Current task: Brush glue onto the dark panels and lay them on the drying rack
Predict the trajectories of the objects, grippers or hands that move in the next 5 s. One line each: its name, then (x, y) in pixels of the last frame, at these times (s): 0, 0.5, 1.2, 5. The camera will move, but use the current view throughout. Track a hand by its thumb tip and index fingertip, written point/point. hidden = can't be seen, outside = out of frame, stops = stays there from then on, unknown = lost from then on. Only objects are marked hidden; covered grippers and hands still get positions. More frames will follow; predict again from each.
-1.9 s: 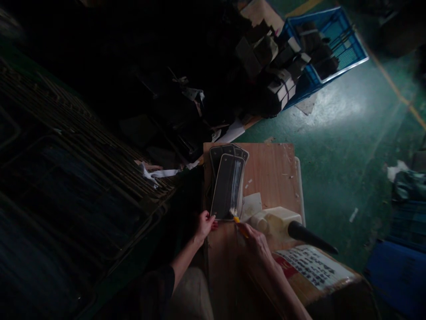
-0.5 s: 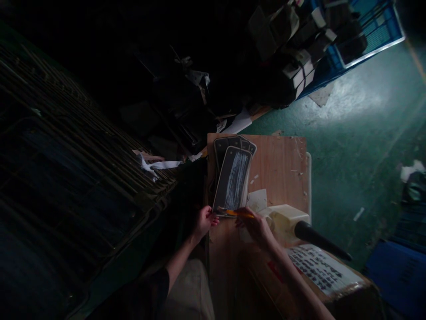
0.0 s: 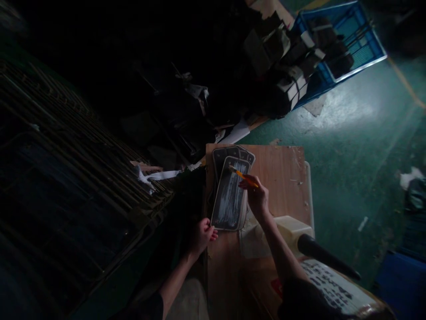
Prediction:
orange-handled glue brush: (242, 176) (229, 211) (226, 239) hidden
right hand: (246, 182)/(242, 178) (235, 218)/(229, 215) (233, 250)/(225, 246) unknown

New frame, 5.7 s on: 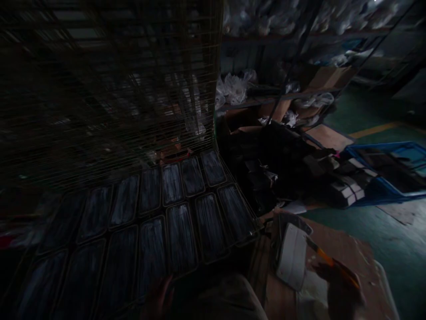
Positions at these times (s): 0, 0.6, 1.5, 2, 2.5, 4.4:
orange-handled glue brush: hidden (332, 278) outside outside outside hidden
light gray panel with corner holes: (292, 255) (292, 255) (306, 256) (304, 255) (303, 254) (250, 225)
stack of dark panels: (288, 235) (288, 235) (297, 236) (296, 234) (295, 234) (253, 211)
left hand: (169, 286)/(175, 276) (195, 261)/(196, 253) (283, 263)/(274, 251) unknown

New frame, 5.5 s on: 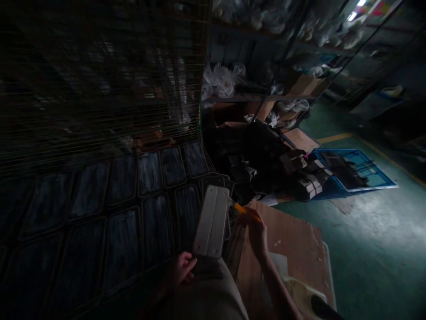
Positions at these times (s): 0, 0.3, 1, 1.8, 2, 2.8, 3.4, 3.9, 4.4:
orange-handled glue brush: (242, 210) (234, 203) (228, 195) (218, 244) (223, 205) (207, 244) (212, 200) (211, 249) (225, 223)
left hand: (198, 255)/(191, 256) (199, 249)/(196, 253) (200, 243)/(197, 248) (200, 242)/(196, 248) (200, 242)/(196, 248) (195, 242)/(194, 249) (195, 242)/(192, 247) (196, 244)/(192, 248) (196, 243)/(192, 244)
right hand: (248, 214)/(245, 209) (234, 207)/(229, 202) (228, 199)/(223, 195) (223, 244)/(216, 242) (227, 209)/(222, 206) (214, 240)/(209, 240) (212, 204)/(208, 202) (218, 247)/(213, 247) (229, 225)/(226, 227)

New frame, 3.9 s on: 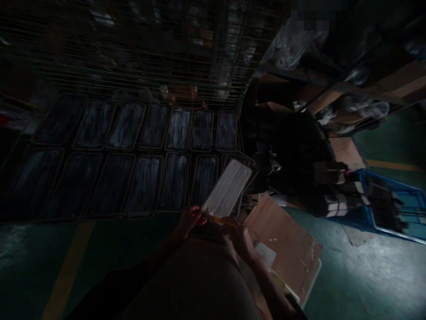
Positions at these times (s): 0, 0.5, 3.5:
orange-handled glue brush: (220, 221) (241, 206) hidden
right hand: (228, 223)/(222, 221) (245, 209)/(239, 208) unknown

